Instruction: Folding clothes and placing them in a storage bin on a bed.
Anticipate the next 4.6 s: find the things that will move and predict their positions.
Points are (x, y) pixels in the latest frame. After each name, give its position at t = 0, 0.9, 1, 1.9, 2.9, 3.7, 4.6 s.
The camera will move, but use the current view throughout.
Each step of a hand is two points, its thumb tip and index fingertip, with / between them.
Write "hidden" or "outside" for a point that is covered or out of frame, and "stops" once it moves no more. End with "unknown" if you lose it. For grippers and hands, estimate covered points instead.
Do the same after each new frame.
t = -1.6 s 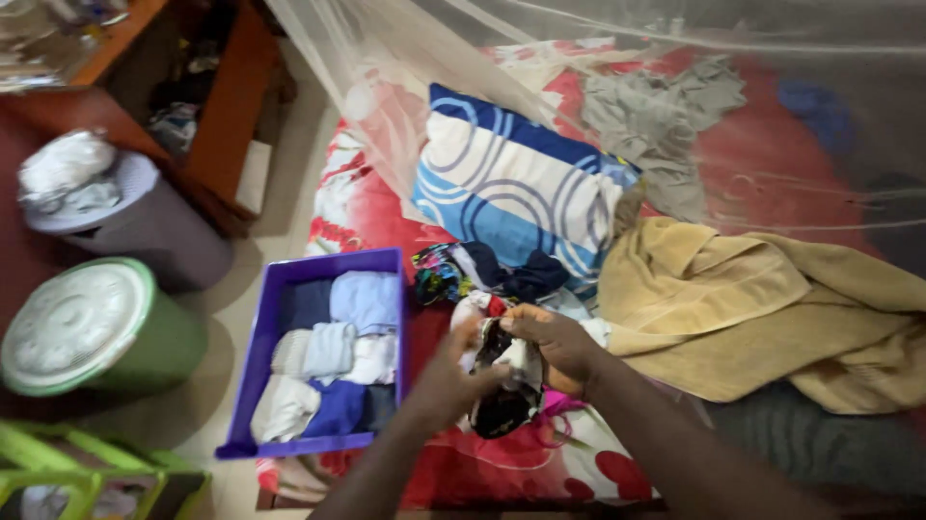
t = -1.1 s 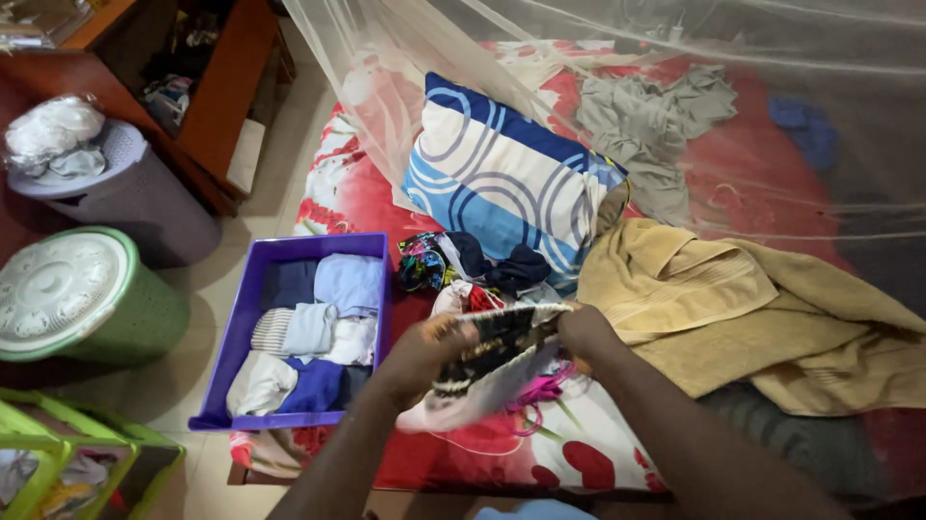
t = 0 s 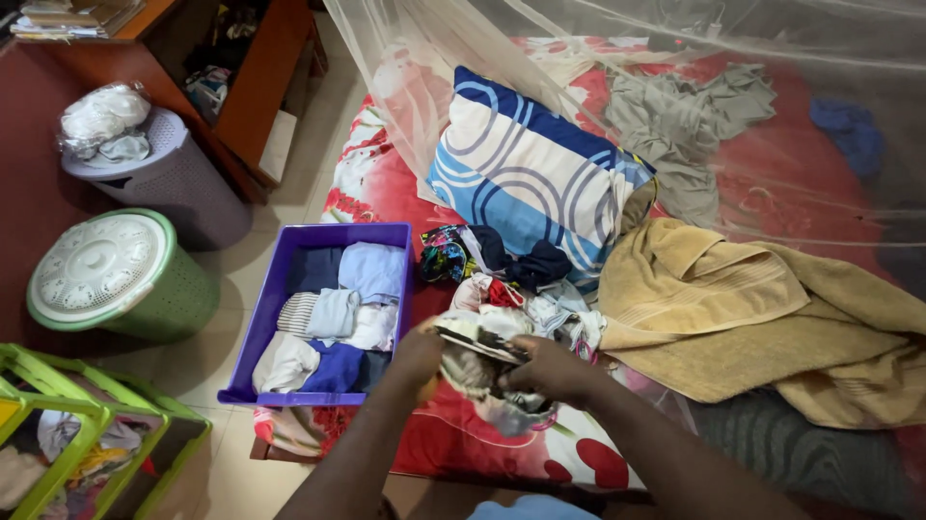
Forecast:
black and cream printed shorts: (489, 370) (458, 380) (454, 376) (457, 368) (455, 377) (488, 346) (473, 354)
left hand: (452, 338)/(465, 326) (431, 319)/(466, 321) (432, 316)/(459, 322) (473, 303)/(482, 301) (463, 342)/(473, 325) (428, 308)/(443, 307) (446, 323)/(477, 325)
right hand: (499, 378)/(489, 366) (497, 362)/(492, 327) (484, 380)/(472, 343) (479, 357)/(479, 334) (529, 311)/(527, 308) (511, 287)/(495, 298) (501, 293)/(509, 303)

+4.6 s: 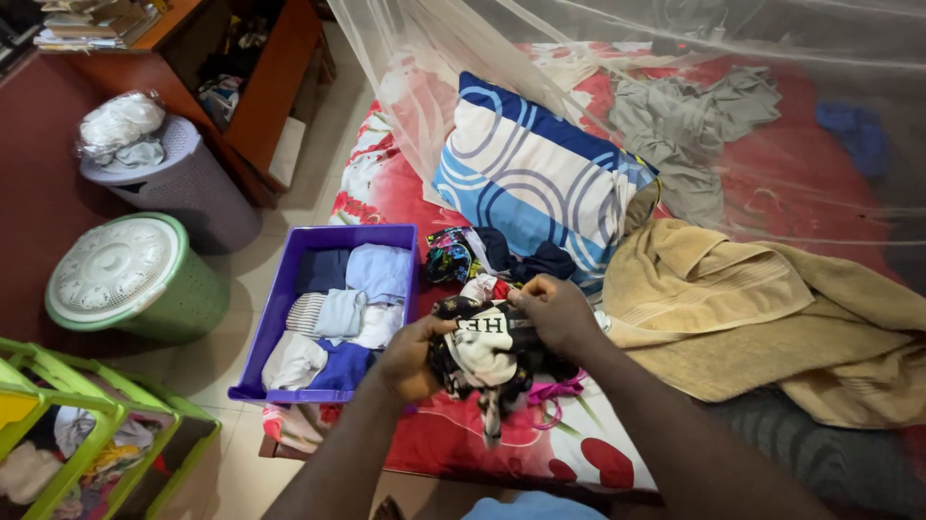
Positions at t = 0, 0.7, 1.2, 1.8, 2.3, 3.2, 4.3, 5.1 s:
black and cream printed shorts: (485, 354) (481, 359) (452, 356) (462, 359) (480, 320) (476, 362) (461, 322) (458, 353)
left hand: (459, 324)/(489, 326) (457, 308)/(493, 316) (415, 302)/(444, 300) (426, 319)/(456, 320) (360, 311)/(369, 313) (449, 378)/(457, 345) (354, 325)/(349, 308) (366, 326)/(353, 296)
right hand: (512, 294)/(520, 304) (496, 298)/(483, 310) (521, 306)/(518, 311) (476, 311)/(449, 312) (614, 262)/(607, 270) (507, 312)/(514, 294) (549, 292)/(563, 281) (537, 311)/(533, 286)

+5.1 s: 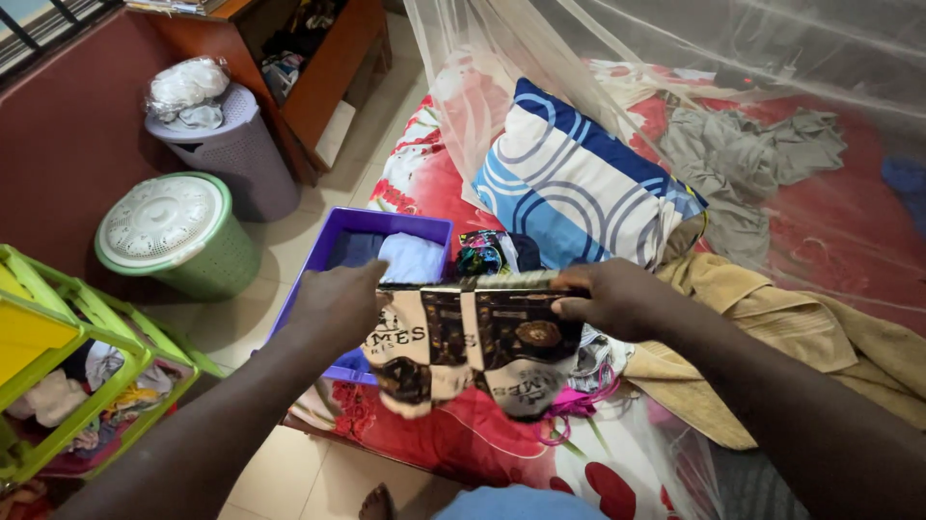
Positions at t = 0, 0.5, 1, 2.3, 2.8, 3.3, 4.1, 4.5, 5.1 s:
black and cream printed shorts: (475, 339) (476, 322) (485, 341) (493, 320) (483, 361) (487, 350) (478, 356) (445, 377) (476, 374)
left hand: (389, 299)/(380, 269) (397, 293)/(390, 288) (416, 311)/(411, 308) (449, 281)/(432, 272) (459, 311)/(452, 293) (501, 311)/(496, 292) (474, 296)/(473, 290) (446, 302)/(443, 289) (477, 308)/(467, 297)
right hand: (559, 311)/(557, 286) (566, 306)/(560, 261) (553, 294)/(578, 294) (548, 281)/(551, 269) (542, 308)/(547, 299) (517, 316)/(523, 288) (494, 294)/(497, 281) (455, 337)/(450, 298) (483, 323)/(484, 298)

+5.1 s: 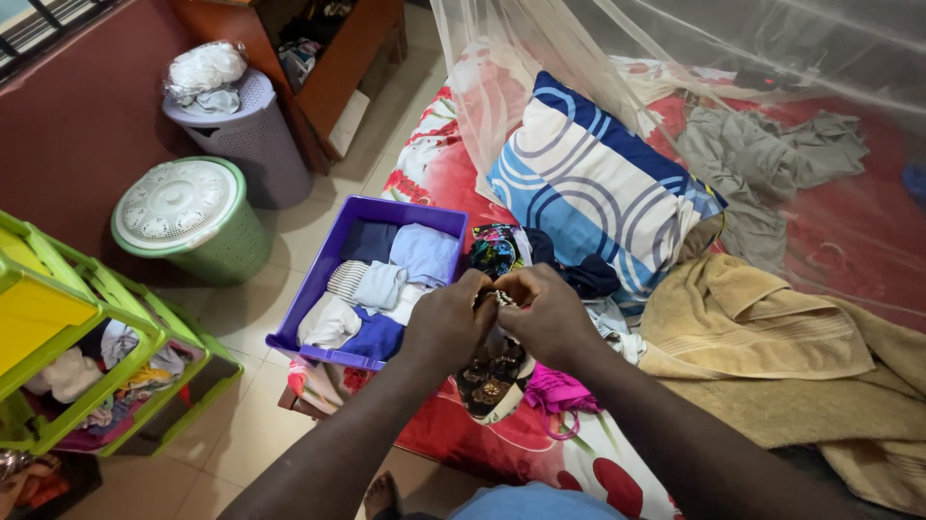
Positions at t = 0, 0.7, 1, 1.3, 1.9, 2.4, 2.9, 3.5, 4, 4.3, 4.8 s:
black and cream printed shorts: (492, 364) (531, 276) (525, 224) (521, 270) (494, 358) (516, 346) (497, 377) (501, 373) (499, 369) (486, 375) (497, 349)
left hand: (495, 298)/(485, 288) (485, 246)/(481, 230) (468, 213)/(469, 214) (469, 301)/(475, 285) (470, 318)/(468, 291) (498, 321)/(489, 325) (521, 344)/(500, 354) (464, 350)/(463, 345) (470, 343)/(471, 335) (470, 350)/(481, 338) (452, 341)/(485, 304)
right hand: (501, 313)/(501, 289) (575, 223)/(586, 214) (586, 159)/(577, 161) (560, 221)/(548, 216) (529, 324)/(534, 309) (518, 321)/(527, 314) (514, 328)/(517, 328) (541, 339)/(544, 334) (538, 340)/(532, 333) (545, 335)/(538, 337) (531, 344)/(540, 337)

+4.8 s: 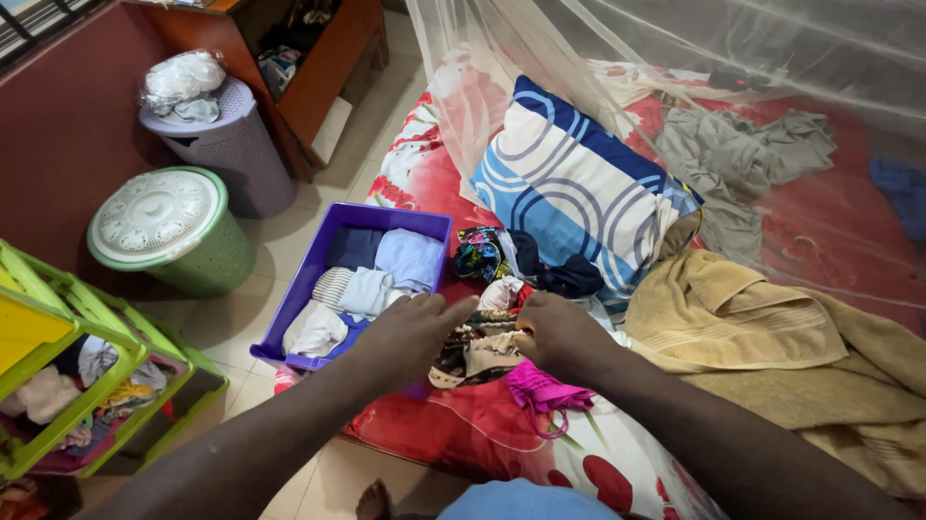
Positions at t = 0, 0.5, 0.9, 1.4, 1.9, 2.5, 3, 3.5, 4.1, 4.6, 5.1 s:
black and cream printed shorts: (480, 350) (488, 363) (492, 363) (490, 367) (482, 360) (481, 379) (484, 368) (486, 383) (499, 356) (487, 341) (483, 372)
left hand: (436, 344)/(468, 305) (453, 344)/(466, 316) (459, 347)/(486, 327) (446, 340)/(446, 337) (429, 353)/(430, 350) (435, 364)/(437, 351) (444, 344)/(437, 339) (468, 326)/(464, 307) (525, 340)/(494, 303) (432, 297)/(429, 287) (432, 277)/(448, 265)
right hand: (514, 344)/(523, 336) (516, 334)/(524, 322) (513, 334)/(523, 323) (510, 340)/(523, 327) (528, 348)/(531, 337) (531, 354)/(524, 343) (521, 312)/(513, 301) (487, 319)/(483, 303) (521, 277)/(514, 265) (549, 287)/(542, 275) (553, 266)/(516, 267)

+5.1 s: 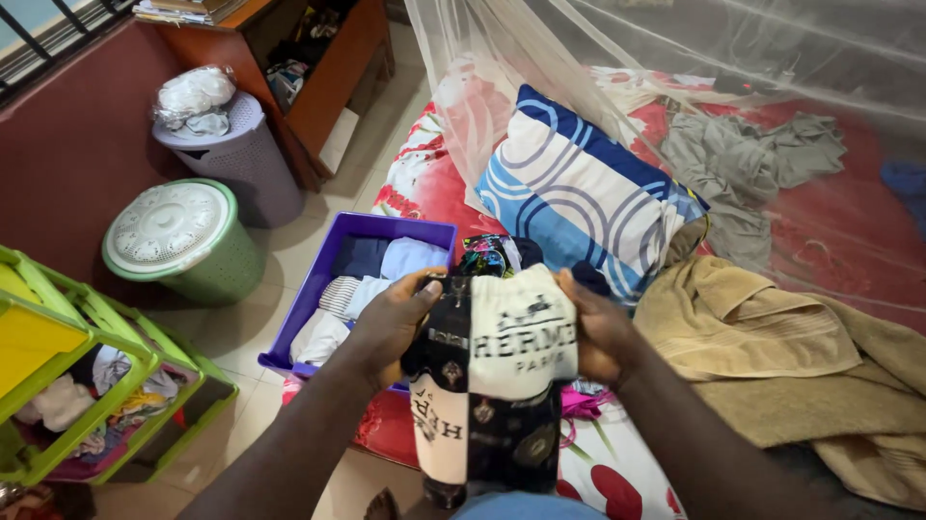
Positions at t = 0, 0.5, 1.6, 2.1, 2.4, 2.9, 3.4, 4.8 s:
black and cream printed shorts: (489, 378) (473, 374) (493, 340) (508, 323) (496, 321) (498, 315) (481, 307) (354, 283)
left hand: (439, 284)/(454, 272) (412, 335)/(424, 333) (429, 308)/(442, 316) (451, 266)/(463, 274) (433, 275)/(445, 280) (442, 302)/(487, 305) (477, 310)/(480, 295) (322, 320)/(309, 311)
right hand: (558, 272)/(521, 274) (532, 341)/(517, 316) (567, 315)/(553, 312) (580, 249)/(533, 270) (550, 288)/(526, 293) (524, 302)/(492, 302) (543, 324)/(543, 313) (371, 271)/(367, 270)

